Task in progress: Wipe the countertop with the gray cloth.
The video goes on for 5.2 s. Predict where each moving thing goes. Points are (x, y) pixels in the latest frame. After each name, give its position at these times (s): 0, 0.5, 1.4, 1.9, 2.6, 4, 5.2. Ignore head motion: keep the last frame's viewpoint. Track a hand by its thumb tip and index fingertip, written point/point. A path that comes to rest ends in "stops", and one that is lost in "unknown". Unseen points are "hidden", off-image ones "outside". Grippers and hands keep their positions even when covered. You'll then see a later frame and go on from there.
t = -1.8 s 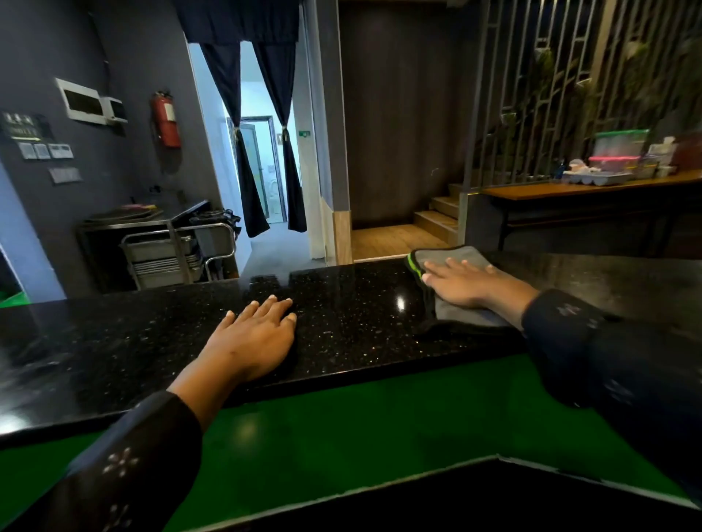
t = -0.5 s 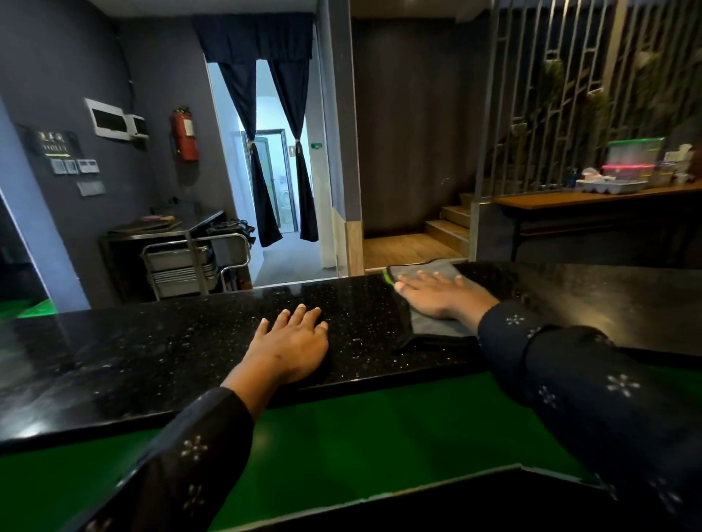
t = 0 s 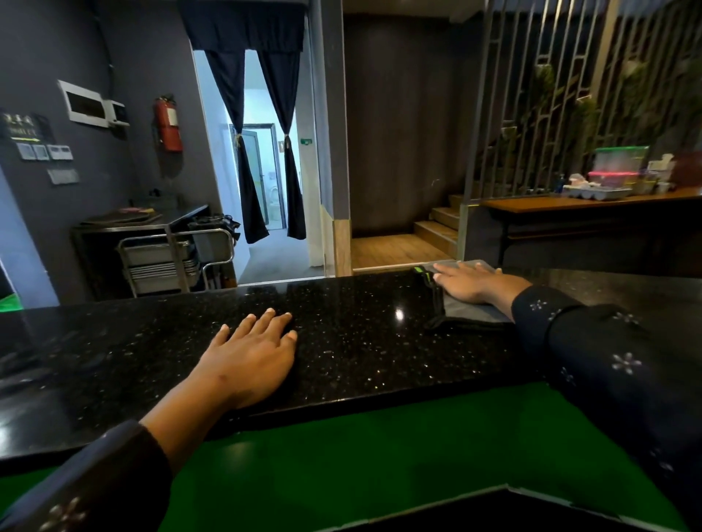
gray cloth with green trim: (465, 295) (366, 316) (305, 390) (215, 380) (191, 334) (130, 345) (23, 378)
left hand: (291, 331)/(289, 306) (293, 329)/(290, 307) (117, 359)/(109, 331) (104, 348)/(114, 328) (55, 358)/(66, 332) (26, 349)/(52, 332) outside
right hand: (432, 273)/(435, 265) (323, 297)/(325, 284) (239, 364)/(244, 331) (127, 358)/(159, 326) (128, 322)/(160, 300) (63, 331)/(102, 309) outside

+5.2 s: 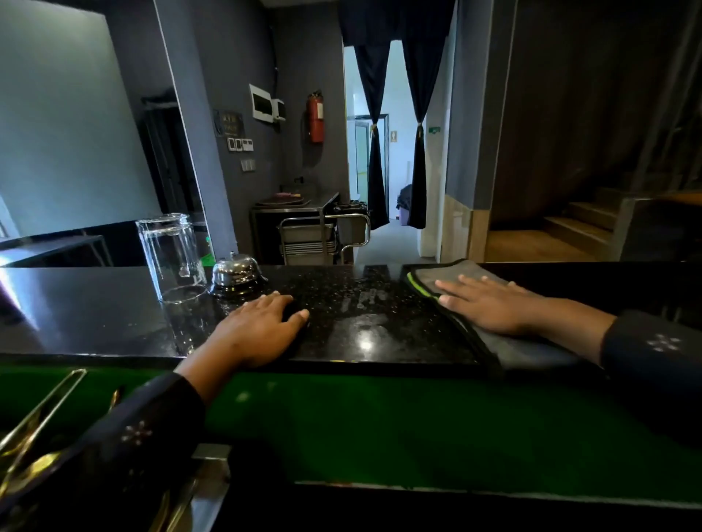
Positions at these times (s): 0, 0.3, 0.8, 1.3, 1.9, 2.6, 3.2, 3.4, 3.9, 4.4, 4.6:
gray cloth with green trim: (494, 315) (413, 294) (374, 329) (327, 300) (355, 342) (306, 343) (353, 303) (436, 305) (355, 359) (468, 319) (423, 356)
left hand: (307, 311)/(292, 292) (303, 305)/(292, 290) (229, 306)/(233, 301) (220, 305)/(224, 306) (226, 301)/(224, 292) (226, 303)/(230, 290) (232, 306)/(231, 295) (235, 306)/(230, 295) (298, 317)/(291, 293) (323, 330)/(315, 301) (323, 331)/(317, 303)
right hand: (439, 298)/(434, 281) (366, 272)/(380, 262) (315, 308)/(315, 289) (276, 280)/(292, 268) (300, 312)/(317, 292) (253, 312)/(274, 293) (309, 282)/(323, 271) (393, 283)/(409, 273) (296, 338)/(304, 310) (419, 293)/(429, 276) (365, 328)/(363, 303)

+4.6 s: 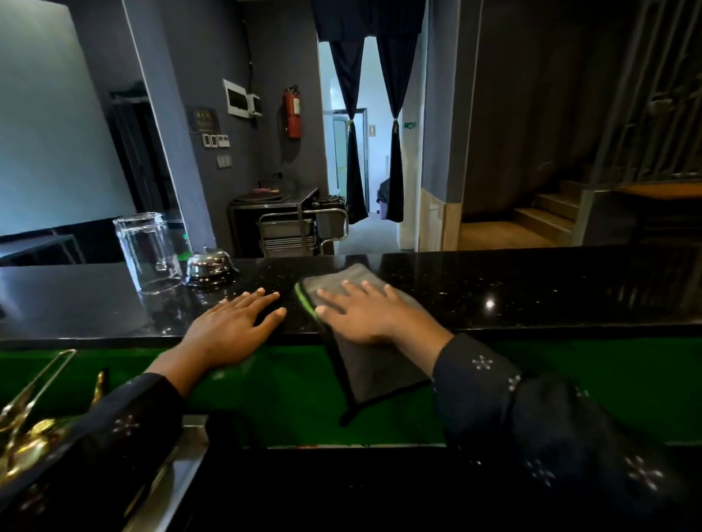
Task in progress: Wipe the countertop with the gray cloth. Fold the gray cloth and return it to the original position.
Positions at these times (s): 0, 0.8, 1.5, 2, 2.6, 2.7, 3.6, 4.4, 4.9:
gray cloth with green trim: (369, 329) (537, 325) (510, 321) (425, 279) (400, 316) (397, 325) (411, 324) (420, 327) (424, 350)
left hand: (283, 310)/(280, 288) (456, 284)/(429, 267) (437, 286)/(416, 268) (307, 297)/(285, 282) (302, 287)/(286, 285) (307, 285)/(289, 292) (381, 283)/(370, 272) (391, 306)/(382, 257) (395, 302)/(367, 306)
right hand: (318, 306)/(320, 287) (489, 296)/(476, 278) (465, 295)/(461, 276) (392, 263)/(402, 253) (354, 305)/(357, 287) (345, 298)/(355, 282) (420, 296)/(430, 290) (460, 291)/(443, 263) (473, 302)/(466, 296)

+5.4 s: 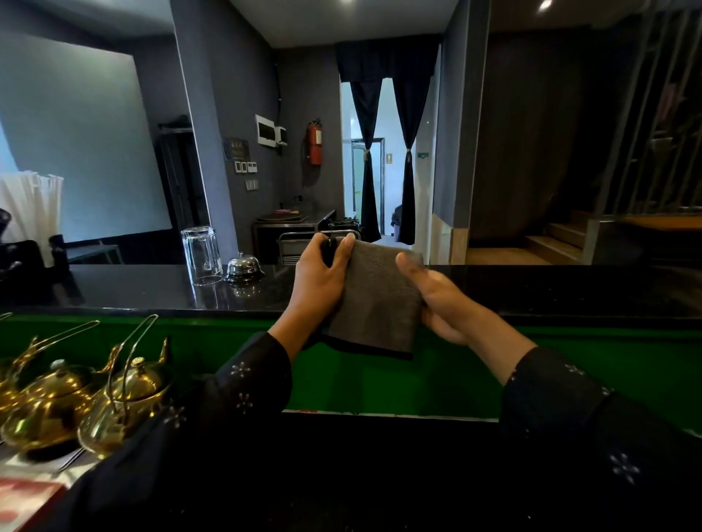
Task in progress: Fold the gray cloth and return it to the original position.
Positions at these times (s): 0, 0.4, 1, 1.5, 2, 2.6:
gray cloth with green trim: (374, 298) (350, 316) (220, 315) (210, 293) (214, 302) (218, 302)
left hand: (351, 233)/(346, 251) (329, 287)/(319, 297) (184, 294)/(175, 282) (180, 281)/(195, 276) (208, 287)/(213, 281) (209, 289)/(214, 284)
right hand: (395, 261)/(384, 273) (363, 295)/(363, 287) (239, 305)/(262, 277) (235, 285)/(232, 274) (211, 291)/(221, 289) (211, 290)/(227, 283)

